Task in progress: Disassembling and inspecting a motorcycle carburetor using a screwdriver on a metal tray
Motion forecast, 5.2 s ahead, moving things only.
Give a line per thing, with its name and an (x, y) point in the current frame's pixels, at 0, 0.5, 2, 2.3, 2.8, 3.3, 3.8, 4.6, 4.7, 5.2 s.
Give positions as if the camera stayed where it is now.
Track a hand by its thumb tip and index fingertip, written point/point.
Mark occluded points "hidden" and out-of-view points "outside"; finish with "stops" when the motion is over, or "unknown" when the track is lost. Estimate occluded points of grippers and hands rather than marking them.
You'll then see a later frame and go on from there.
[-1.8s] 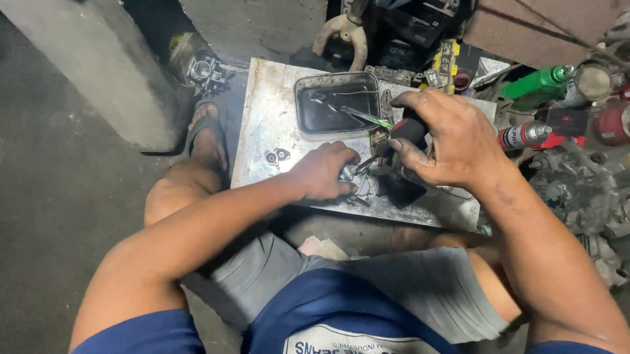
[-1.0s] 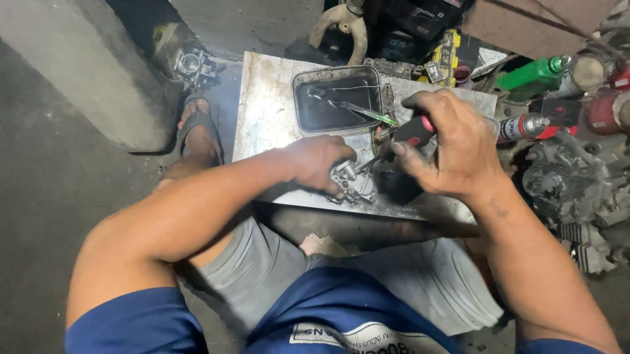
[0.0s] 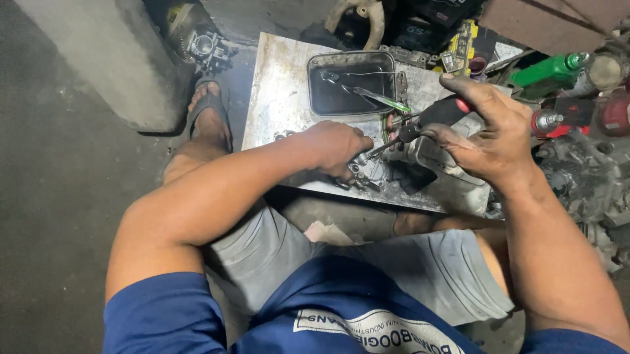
right hand: (430, 129)/(448, 81) (424, 123)/(443, 74) (431, 127)/(457, 55) (429, 128)/(442, 78) (429, 129)/(442, 72) (427, 140)/(437, 80) (412, 141)/(434, 91) (440, 143)/(431, 88) (442, 139)/(428, 91) (435, 140)/(429, 93)

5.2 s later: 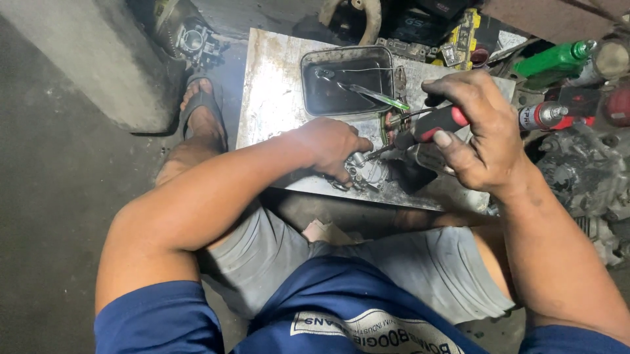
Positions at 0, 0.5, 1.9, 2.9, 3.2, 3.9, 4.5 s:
right hand: (436, 136)/(431, 87) (428, 130)/(433, 87) (422, 139)/(434, 96) (448, 133)/(441, 67) (423, 135)/(434, 82) (426, 139)/(434, 95) (425, 139)/(434, 99)

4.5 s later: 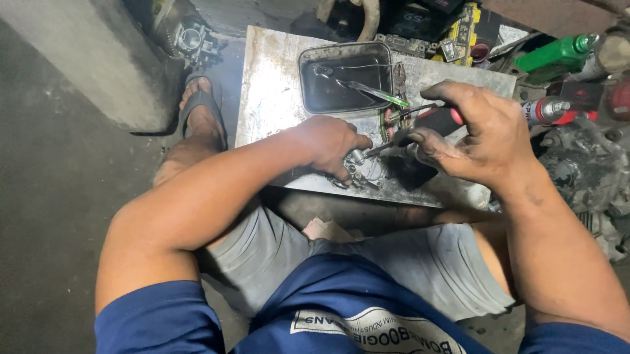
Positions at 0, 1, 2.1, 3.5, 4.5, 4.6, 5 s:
red and black screwdriver: (415, 130) (412, 126) (411, 122) (404, 117) (406, 111) stops
right hand: (424, 136)/(433, 95) (423, 131)/(431, 75) (418, 132)/(432, 72) (414, 131)/(426, 78) (393, 122)/(434, 60) (398, 128)/(426, 69) (397, 136)/(411, 91)

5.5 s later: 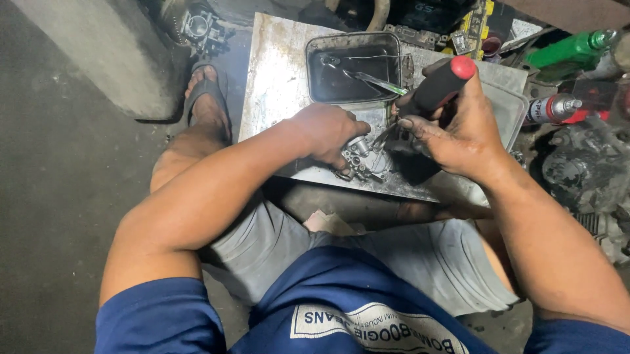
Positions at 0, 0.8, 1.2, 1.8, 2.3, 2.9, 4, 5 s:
red and black screwdriver: (421, 102) (427, 98) (426, 99) (436, 95) (455, 89) (431, 101) (393, 158) (419, 134)
silver metal carburetor: (361, 157) (361, 157) (361, 157) (357, 159) (357, 159) (357, 159) (355, 155) (359, 138)
left hand: (337, 167)/(356, 133) (337, 166)/(357, 131) (338, 169)/(359, 134) (370, 143)/(385, 123) (379, 128)/(387, 115) (378, 94)/(390, 41) (333, 177)/(351, 122) (341, 143)/(341, 114)
right hand: (410, 123)/(430, 76) (417, 116)/(439, 72) (418, 117)/(440, 73) (420, 116)/(461, 58) (432, 108)/(451, 80) (445, 133)/(443, 95) (382, 183)/(392, 163) (389, 149)/(398, 130)

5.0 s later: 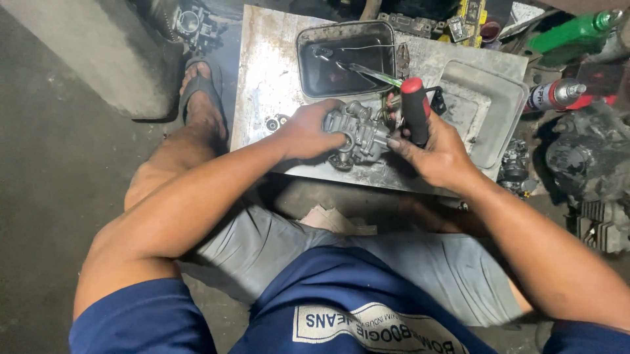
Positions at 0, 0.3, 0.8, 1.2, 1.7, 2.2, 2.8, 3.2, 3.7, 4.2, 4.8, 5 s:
red and black screwdriver: (418, 128) (424, 117) (418, 122) (442, 101) (420, 109) (414, 111) (402, 120) (399, 116) stops
silver metal carburetor: (356, 134) (359, 135) (361, 137) (355, 136) (360, 136) (358, 141) (346, 149) (347, 148) (348, 147) (354, 149) (359, 145) (361, 144)
left hand: (340, 139)/(339, 109) (338, 133)/(340, 108) (334, 130)/(346, 107) (333, 134)/(346, 110) (334, 129)/(345, 113) (340, 138)/(338, 131) (332, 128)/(328, 134) (335, 127)/(330, 133) (341, 140)/(338, 118) (332, 171)/(353, 113) (342, 155)/(349, 111) (344, 152)/(351, 110)
right hand: (389, 144)/(397, 125) (395, 134)/(405, 122) (393, 140)/(405, 129) (416, 124)/(426, 111) (390, 138)/(403, 117) (388, 137)/(399, 120) (384, 145)/(393, 122) (383, 140)/(393, 122) (383, 134)/(394, 119) (385, 133)/(396, 119) (392, 136)/(400, 121) (397, 136)/(404, 122)

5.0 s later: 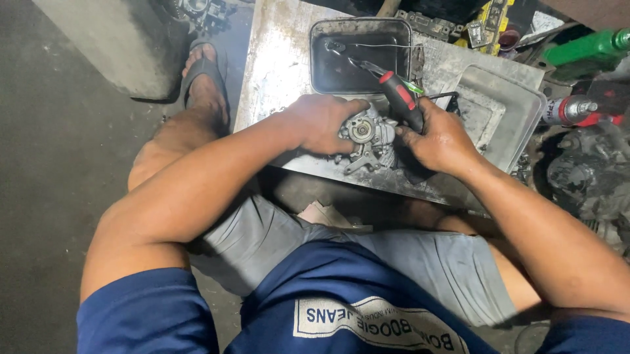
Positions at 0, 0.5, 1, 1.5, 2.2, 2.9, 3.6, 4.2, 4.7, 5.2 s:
red and black screwdriver: (411, 114) (416, 111) (442, 95) (475, 89) (518, 73) (511, 71) (495, 61) (487, 55) (482, 54) (477, 57)
silver metal carburetor: (369, 140) (369, 123) (355, 139) (344, 144) (349, 151) (348, 147) (349, 146) (355, 146) (353, 143) (337, 138)
left hand: (350, 147)/(360, 104) (343, 133)/(350, 86) (325, 143)/(349, 103) (306, 126)/(349, 115) (322, 136)/(356, 124) (329, 155)/(344, 108) (326, 169)/(342, 107) (328, 170)/(356, 106) (327, 181)/(369, 98) (301, 168)/(349, 102)
right hand: (404, 135)/(412, 121) (404, 132)/(412, 120) (418, 116)/(436, 108) (457, 102)/(465, 86) (503, 77)/(506, 55) (494, 75)/(497, 49) (484, 65)/(485, 49) (474, 63)/(473, 37) (471, 65)/(469, 41) (463, 71)/(464, 51)

